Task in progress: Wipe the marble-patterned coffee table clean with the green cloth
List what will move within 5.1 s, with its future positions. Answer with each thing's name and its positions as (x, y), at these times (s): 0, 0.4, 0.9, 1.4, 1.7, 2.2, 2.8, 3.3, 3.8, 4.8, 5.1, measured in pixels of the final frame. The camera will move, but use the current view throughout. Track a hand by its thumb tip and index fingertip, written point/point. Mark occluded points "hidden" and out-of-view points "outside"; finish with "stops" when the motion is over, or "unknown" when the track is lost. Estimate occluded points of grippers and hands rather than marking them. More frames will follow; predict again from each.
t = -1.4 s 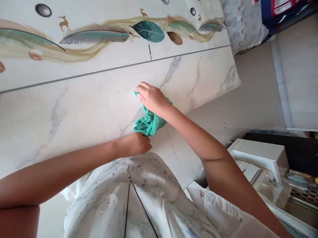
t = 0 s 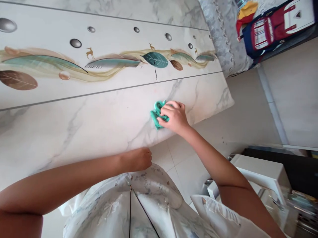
green cloth: (161, 115) (163, 117) (160, 116) (161, 117) (162, 118) (165, 122) (114, 109) (154, 111) (156, 110) (151, 107) (151, 106)
left hand: (143, 161)/(141, 164) (143, 162)/(142, 164) (144, 163)/(142, 165) (143, 163)/(142, 166) (143, 162)/(141, 165) (145, 160)/(143, 163) (106, 164)/(118, 159) (103, 161)/(109, 156) (103, 162)/(109, 157) (93, 164)/(109, 158) (95, 164)/(109, 159)
right hand: (161, 113)/(164, 114) (152, 111)/(153, 111) (148, 111)/(147, 114) (147, 111)/(145, 114) (148, 110)/(146, 113) (154, 116)/(150, 118) (112, 112)/(110, 105) (144, 105)/(143, 103) (140, 107)/(138, 106) (133, 110)/(129, 113) (132, 109)/(128, 113)

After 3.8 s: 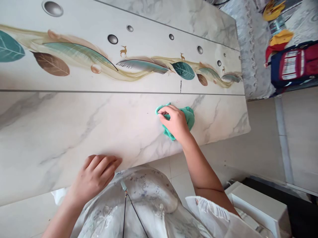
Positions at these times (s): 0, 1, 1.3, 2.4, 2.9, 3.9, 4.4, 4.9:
green cloth: (176, 121) (172, 117) (172, 117) (172, 117) (173, 116) (170, 118) (172, 116) (176, 112)
left hand: (111, 163)/(120, 159) (102, 163)/(118, 159) (104, 163)/(119, 161) (104, 163)/(121, 160) (101, 162)/(120, 158) (104, 159)/(115, 159) stops
right hand: (159, 114)/(157, 113) (151, 115)/(146, 118) (151, 114)/(145, 117) (150, 115)/(145, 117) (151, 114)/(145, 117) (149, 112)/(142, 113) (148, 113)/(142, 114) (178, 113)/(180, 99)

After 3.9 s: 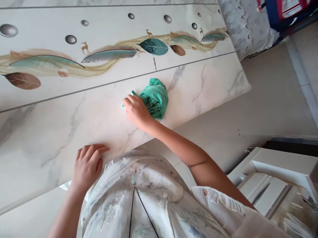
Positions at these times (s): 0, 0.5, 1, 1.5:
green cloth: (152, 99) (153, 97) (156, 91) (111, 109)
right hand: (129, 99)/(123, 103) (129, 101)/(124, 103) (158, 92)/(156, 78) (86, 111)/(82, 107)

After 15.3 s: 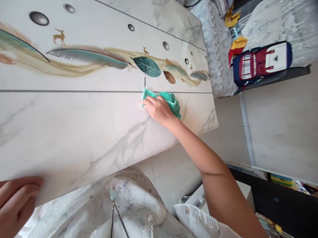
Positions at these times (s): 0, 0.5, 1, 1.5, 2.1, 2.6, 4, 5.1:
green cloth: (164, 103) (165, 102) (165, 107) (167, 107) (167, 107) (166, 107) (185, 98) (170, 123)
right hand: (142, 101)/(139, 102) (143, 98)/(141, 99) (141, 102)/(139, 102) (142, 98)/(138, 97) (143, 95)/(140, 96) (142, 96)/(139, 95) (260, 81)/(235, 83) (155, 114)/(154, 106)

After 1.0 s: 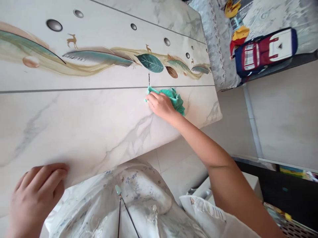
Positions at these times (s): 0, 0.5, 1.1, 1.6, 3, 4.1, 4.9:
green cloth: (169, 100) (171, 100) (172, 100) (170, 100) (190, 87) (175, 115) (174, 112)
right hand: (147, 97)/(144, 98) (147, 93)/(143, 92) (148, 91)/(145, 91) (147, 91)/(144, 91) (256, 65)/(235, 69) (160, 108)/(159, 100) (155, 99)/(154, 99)

